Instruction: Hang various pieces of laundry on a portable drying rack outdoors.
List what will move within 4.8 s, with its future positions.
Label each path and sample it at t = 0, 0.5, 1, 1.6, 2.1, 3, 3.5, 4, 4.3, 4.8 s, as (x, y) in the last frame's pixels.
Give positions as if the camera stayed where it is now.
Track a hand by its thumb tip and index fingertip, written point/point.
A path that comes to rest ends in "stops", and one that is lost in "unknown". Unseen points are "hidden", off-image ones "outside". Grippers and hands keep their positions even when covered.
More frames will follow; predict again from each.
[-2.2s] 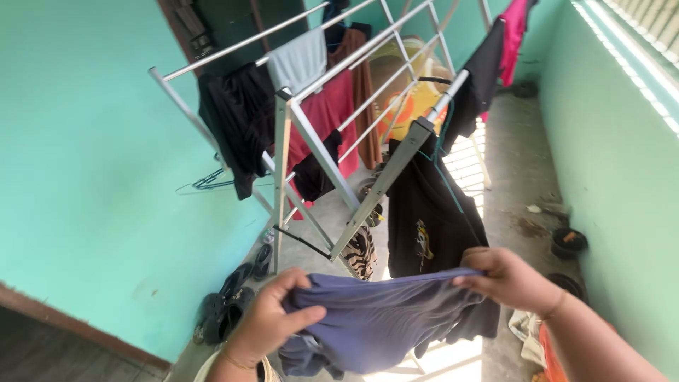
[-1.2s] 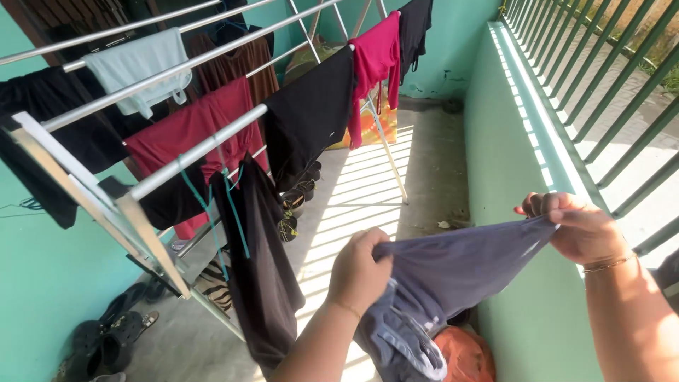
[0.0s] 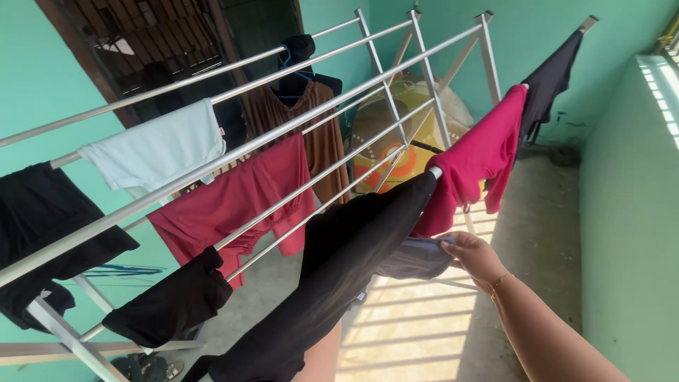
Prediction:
blue-purple briefs: (412, 258) (317, 200) (331, 128) (330, 156) (298, 184) (171, 228) stops
gray boxer briefs: hidden hidden (305, 195) (288, 228) (252, 255) (278, 213) (337, 178) (348, 175) (345, 164) (324, 199)
left hand: (338, 230)/(343, 237) (277, 176)/(275, 181) (304, 103)/(264, 81) (298, 130)/(286, 144) (247, 151)/(235, 181) (263, 88)/(256, 87) (327, 171)/(329, 152) (357, 148)/(334, 121) (304, 160)/(291, 154) (282, 143)/(288, 152)
right hand: (443, 242)/(437, 241) (371, 176)/(368, 173) (378, 75)/(382, 63) (374, 82)/(359, 63) (368, 89)/(364, 66) (342, 216)/(315, 189) (357, 134)/(353, 146) (387, 116)/(381, 108) (400, 105)/(389, 112) (390, 118)/(393, 119)

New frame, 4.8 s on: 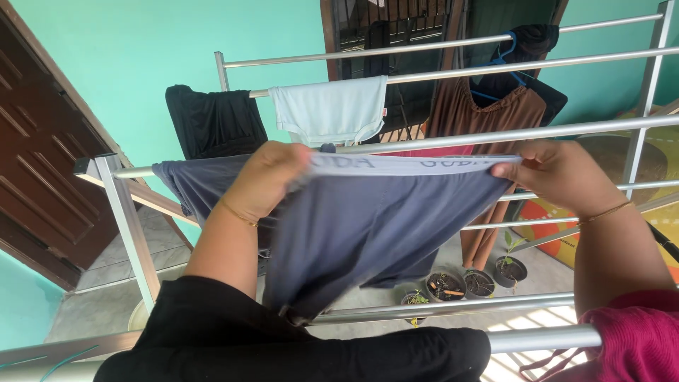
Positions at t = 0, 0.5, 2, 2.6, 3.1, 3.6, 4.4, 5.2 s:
gray boxer briefs: (377, 223) (484, 138) (414, 183) (420, 141) (420, 141) (420, 141) hidden hidden
left hand: (306, 154)/(315, 164) (395, 200)/(386, 205) (356, 168)/(358, 158) (355, 285)/(346, 254) outside/(291, 366) outside outside outside
right hand: (493, 172)/(502, 175) (501, 103)/(591, 72) (491, 142)/(496, 141) (422, 249)/(429, 216) (321, 364)/(322, 352) (308, 367)/(308, 365) outside outside

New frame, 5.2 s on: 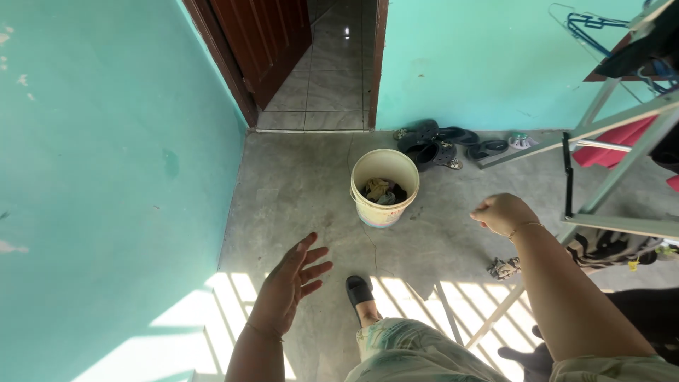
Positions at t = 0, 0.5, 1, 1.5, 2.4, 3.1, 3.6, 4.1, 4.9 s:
dark brown boxers with gray lettered waistband: hidden (379, 196) (379, 196) (379, 196) hidden (361, 183) (368, 180) (347, 187) (344, 150)
pale yellow-green cloth: (375, 190) (375, 190) (375, 190) (375, 190) (374, 181) (399, 167) (401, 175) (382, 181) (382, 181)
left hand: (299, 246)/(314, 236) (330, 145)/(335, 150) (350, 117)/(354, 122) (350, 145)/(351, 150) (349, 148)/(351, 150) (369, 163)/(366, 164) (364, 163)/(363, 164) (342, 164)/(340, 158) (364, 132)/(350, 120)
right hand: (470, 214)/(477, 219) (466, 199)/(480, 204) (432, 162)/(442, 151) (377, 173)/(379, 168) (381, 173)/(380, 178) (401, 158)/(402, 165) (404, 170)/(406, 176) (368, 175)/(372, 174) (386, 130)/(387, 128)

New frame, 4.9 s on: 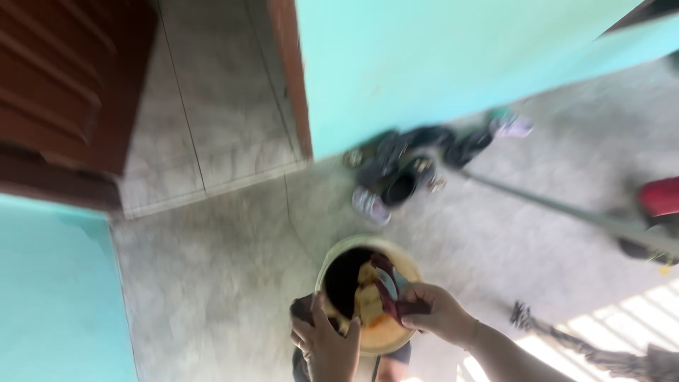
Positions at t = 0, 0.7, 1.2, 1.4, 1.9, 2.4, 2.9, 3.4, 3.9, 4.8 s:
dark brown boxers with gray lettered waistband: (310, 310) outside outside outside hidden hidden hidden hidden hidden hidden
left hand: (355, 323)/(314, 292) outside unknown

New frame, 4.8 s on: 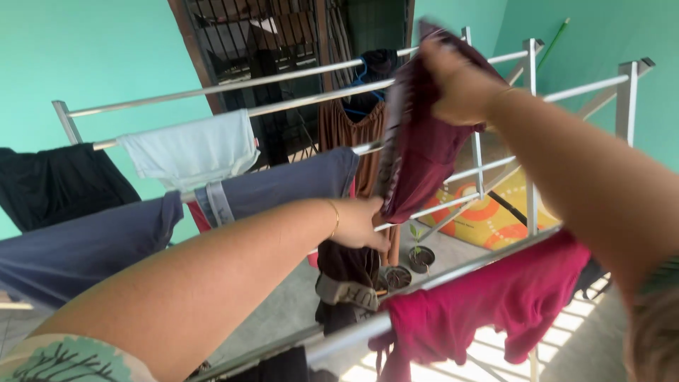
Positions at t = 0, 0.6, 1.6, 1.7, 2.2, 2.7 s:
maroon boxer briefs: (424, 138) (398, 169) (432, 158) (432, 161) (468, 152) (531, 140)
dark brown boxers with gray lettered waistband: (346, 281) (332, 261) (363, 209) (374, 201) (441, 192) (455, 170)
left hand: (387, 250)/(376, 212) (371, 192)/(350, 196) (386, 143)/(370, 143) (402, 138)/(385, 130) (462, 120)/(465, 101) (471, 115)/(496, 96)
right hand: (445, 106)/(427, 39) (441, 137)/(469, 141) (474, 125)/(469, 118) (469, 125)/(455, 111) (501, 129)/(488, 117) (558, 98)/(542, 77)

